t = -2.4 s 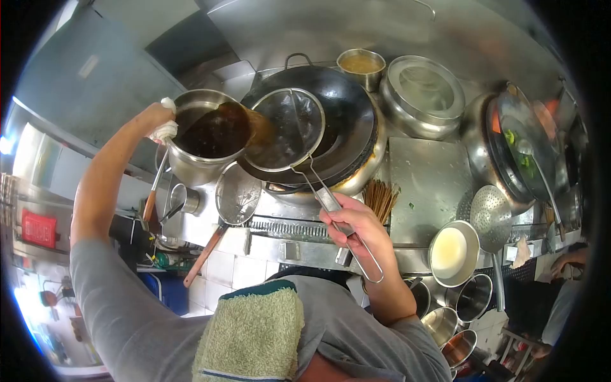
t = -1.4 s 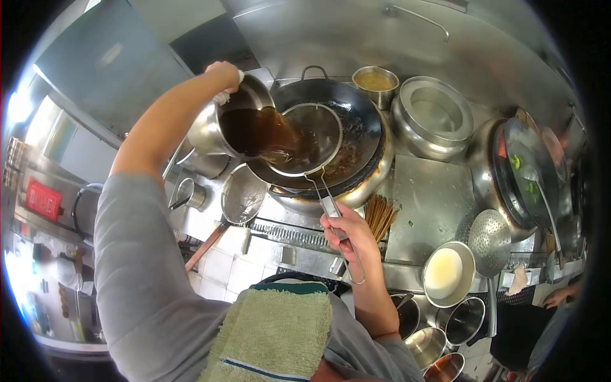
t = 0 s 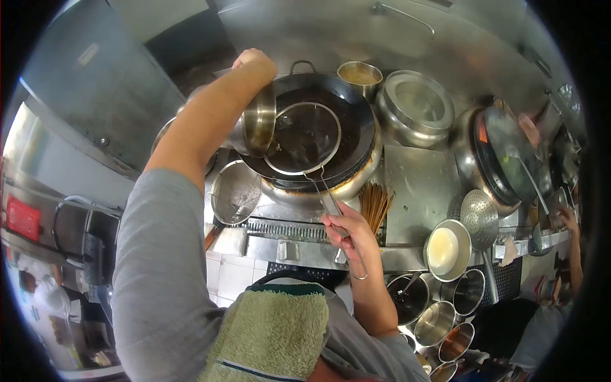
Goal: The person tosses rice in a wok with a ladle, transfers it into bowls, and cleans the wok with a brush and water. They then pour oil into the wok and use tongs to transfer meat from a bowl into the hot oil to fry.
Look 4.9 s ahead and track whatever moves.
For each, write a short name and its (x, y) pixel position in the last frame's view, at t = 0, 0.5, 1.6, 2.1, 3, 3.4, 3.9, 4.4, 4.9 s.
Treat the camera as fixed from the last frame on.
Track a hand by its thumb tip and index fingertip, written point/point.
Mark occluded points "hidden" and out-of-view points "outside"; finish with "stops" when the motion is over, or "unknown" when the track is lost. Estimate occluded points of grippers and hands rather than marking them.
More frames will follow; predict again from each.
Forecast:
steel oil pot: (243, 119) (227, 76) (445, 157) stops
mesh strainer with wire handle: (303, 139) (316, 130) (314, 136) (274, 40) (400, 55) (454, 150) stops
white cloth: hidden (177, 57) (400, 177) (239, 252) (251, 248) (257, 247) stops
left hand: (255, 80)/(253, 73) (187, 54)/(190, 47) (405, 167)/(408, 171) (241, 249)/(241, 240) (252, 231)/(241, 208) (309, 199)/(294, 194) (303, 197)/(294, 183) unknown
right hand: (333, 218)/(329, 212) (337, 222)/(333, 208) (349, 249)/(346, 241) (295, 84)/(291, 78) (400, 178)/(405, 162) (463, 256)/(456, 251) outside/(362, 368) unknown

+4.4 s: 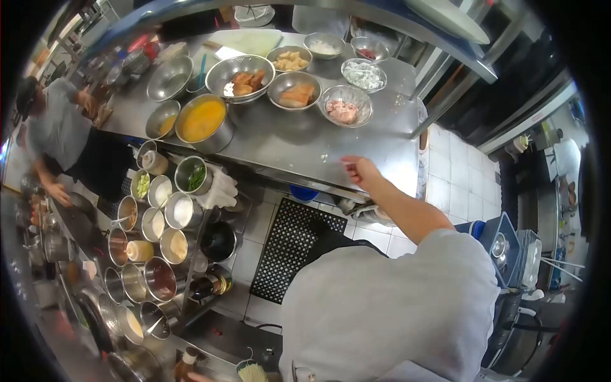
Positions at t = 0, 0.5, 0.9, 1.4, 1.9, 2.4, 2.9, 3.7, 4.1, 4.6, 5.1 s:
shallow steel bowl: (294, 92) (294, 92) (294, 92) (294, 92) (293, 102) (269, 254) outside (414, 362) outside outside outside
slice of marinated meat: (296, 97) (296, 97) (296, 97) (296, 97) (300, 106) (279, 254) outside (408, 358) outside outside outside

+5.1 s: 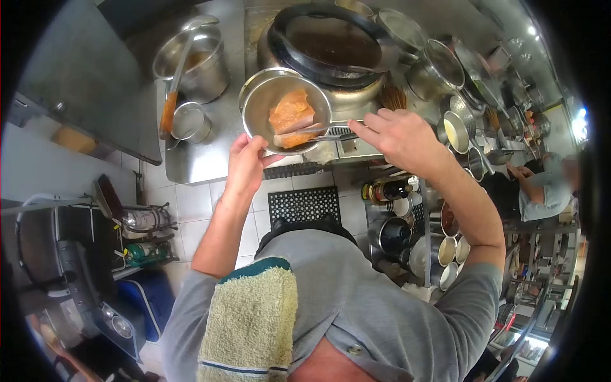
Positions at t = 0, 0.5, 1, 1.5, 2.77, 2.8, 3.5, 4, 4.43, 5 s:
shallow steel bowl: (286, 115) (340, 95) (356, 107) (370, 82) (374, 65) (374, 66) (360, 106) (343, 108) (342, 106) (354, 75)
metal tongs: (323, 132) (427, 24) (418, 10) (476, 77) (481, 42) (478, 39) (426, 37) (452, 97) (448, 107) (445, 51)
slice of marinated meat: (295, 138) (361, 28) (350, 47) stops
slice of marinated meat: (293, 118) (315, 112) (318, 126) (362, 92) (370, 75) (369, 71) (382, 48) (375, 45) stops
slice of marinated meat: (291, 105) (328, 92) (332, 106) (361, 76) (354, 66) (351, 67) (334, 109) (333, 105) (366, 103) (367, 71)
left hand: (265, 140)/(268, 135) (311, 128)/(311, 118) (326, 139)/(327, 133) (340, 111)/(342, 104) (351, 96)/(350, 89) (350, 98)/(349, 91) (339, 144)/(331, 131) (312, 139)/(314, 129) (315, 135)/(315, 124) (332, 109)/(332, 99)
right hand: (380, 137)/(359, 123) (420, 28)/(410, 20) (411, 14)/(404, 7) (443, 83)/(430, 69) (436, 45)/(424, 39) (437, 40)/(425, 35) (417, 38)/(422, 41) (421, 98)/(410, 80) (413, 98)/(400, 88) (413, 69)/(403, 53)

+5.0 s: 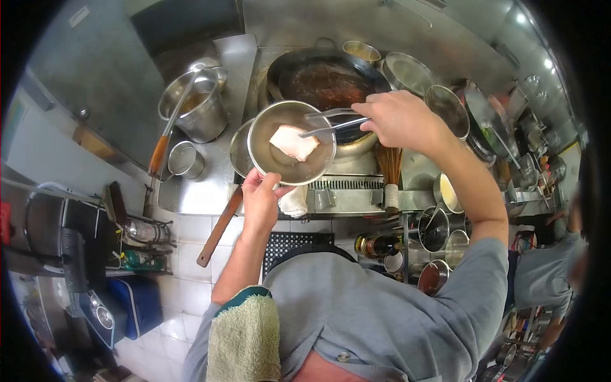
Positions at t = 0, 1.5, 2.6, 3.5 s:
shallow steel bowl: (292, 142) (264, 172) (308, 138) (276, 172)
metal tongs: (336, 121) (332, 83) (354, 117) (369, 101)
slice of marinated meat: (294, 142) (311, 109) hidden hidden
slice of marinated meat: hidden (268, 172) (323, 136) (356, 112)
left hand: (277, 174)/(280, 164) (253, 201)/(254, 195) (303, 167)/(297, 171) (269, 202)/(269, 194)
right hand: (369, 129)/(361, 111) (355, 83)/(351, 72) (382, 119)/(376, 111) (386, 92)/(385, 87)

